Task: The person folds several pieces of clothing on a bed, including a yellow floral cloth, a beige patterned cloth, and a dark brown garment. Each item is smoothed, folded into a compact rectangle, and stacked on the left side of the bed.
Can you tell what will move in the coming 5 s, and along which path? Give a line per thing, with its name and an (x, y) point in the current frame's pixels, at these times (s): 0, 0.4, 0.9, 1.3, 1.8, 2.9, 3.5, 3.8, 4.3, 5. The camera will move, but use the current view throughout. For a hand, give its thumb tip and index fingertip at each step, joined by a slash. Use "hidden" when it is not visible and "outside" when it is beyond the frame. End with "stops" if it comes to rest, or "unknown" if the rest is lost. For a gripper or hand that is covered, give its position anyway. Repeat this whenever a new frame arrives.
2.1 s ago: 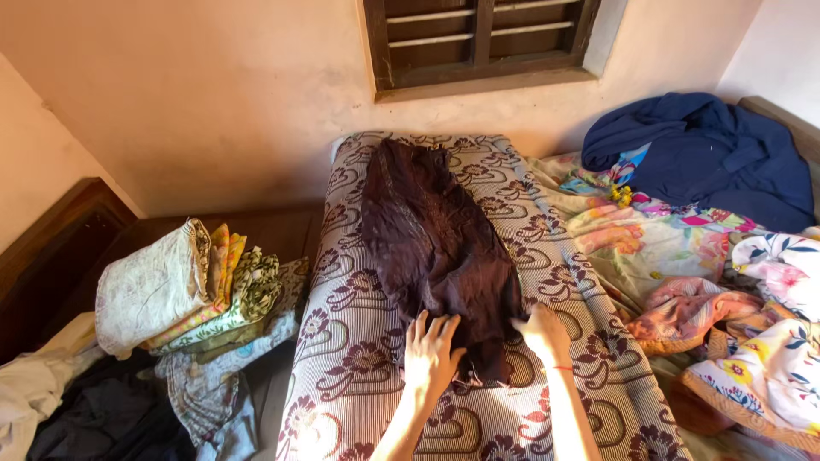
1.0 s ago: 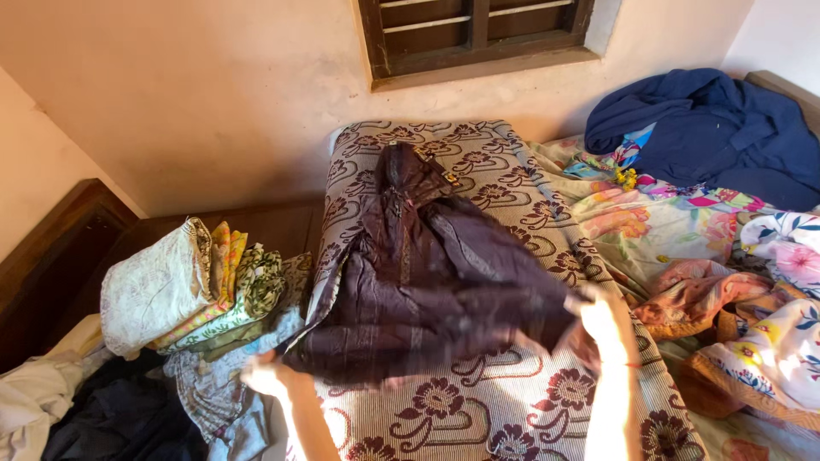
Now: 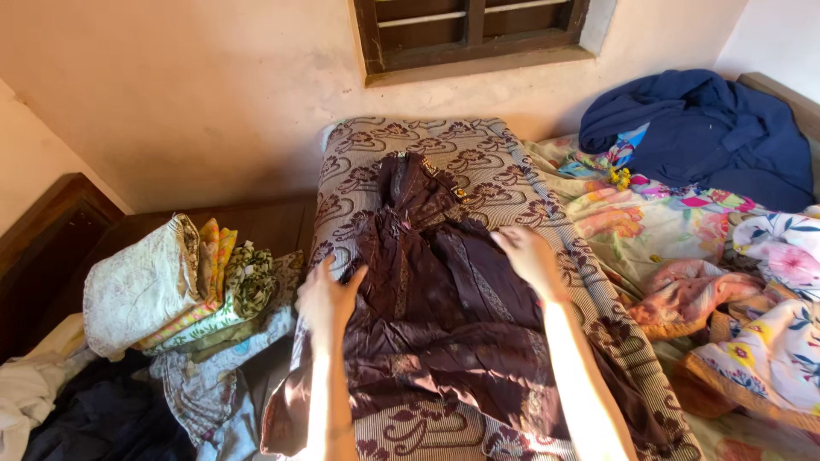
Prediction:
dark brown garment: (436, 301) (429, 309) (433, 307) (434, 274) (439, 300) (444, 297) (443, 274) (446, 281) (443, 279) (451, 328)
left hand: (366, 274)/(327, 262) (393, 249)/(363, 246) (342, 241)/(307, 253) (320, 212)/(317, 202) (341, 296)/(300, 302) (406, 224)/(377, 193) (354, 225)/(313, 216) (344, 339)/(306, 335) (322, 350)/(324, 331) (366, 296)/(350, 277)
right hand: (495, 238)/(502, 233) (444, 253)/(461, 234) (486, 217)/(499, 212) (534, 157)/(535, 147) (504, 257)/(532, 257) (488, 209)/(518, 192) (513, 208)/(548, 199) (524, 266)/(547, 258) (531, 290)/(554, 266) (530, 270)/(534, 258)

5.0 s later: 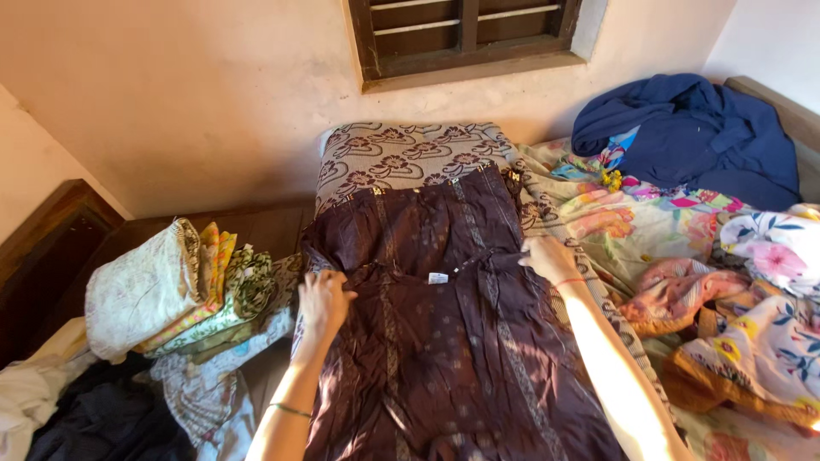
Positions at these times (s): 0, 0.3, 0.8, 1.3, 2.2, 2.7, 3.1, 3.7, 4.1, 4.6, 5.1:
dark brown garment: (442, 320) (440, 304) (432, 287) (427, 299) (430, 297) (429, 301) (428, 296) (433, 304) (433, 301) (442, 310) (447, 307)
left hand: (359, 291)/(343, 273) (329, 248)/(310, 249) (390, 244)/(373, 233) (355, 303)/(303, 296) (420, 314)/(408, 298) (431, 344)/(413, 308) (437, 349)/(416, 309) (426, 347)/(404, 309) (316, 329)/(284, 340) (412, 309)/(382, 283) (323, 313)/(309, 320)
right hand: (518, 263)/(523, 251) (539, 195)/(551, 189) (425, 224)/(439, 203) (472, 261)/(486, 232) (405, 407)/(381, 347) (479, 302)/(473, 277) (564, 332)/(576, 302) (679, 346)/(680, 316) (501, 289)/(516, 265) (439, 298)/(446, 274) (563, 271)/(594, 256)

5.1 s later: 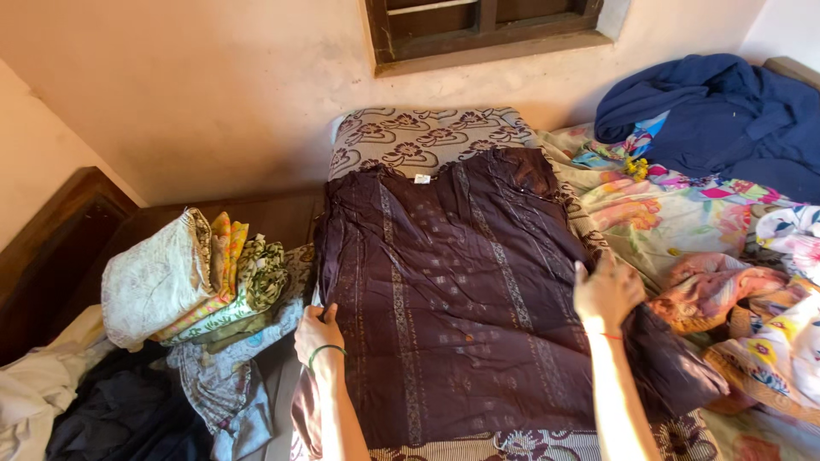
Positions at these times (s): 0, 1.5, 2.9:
dark brown garment: (459, 301) (462, 321) (454, 319)
left hand: (333, 305)/(319, 312) (438, 278)/(413, 255) (398, 280)/(366, 261)
right hand: (577, 266)/(609, 252) (433, 292)/(431, 262) (485, 269)/(504, 249)

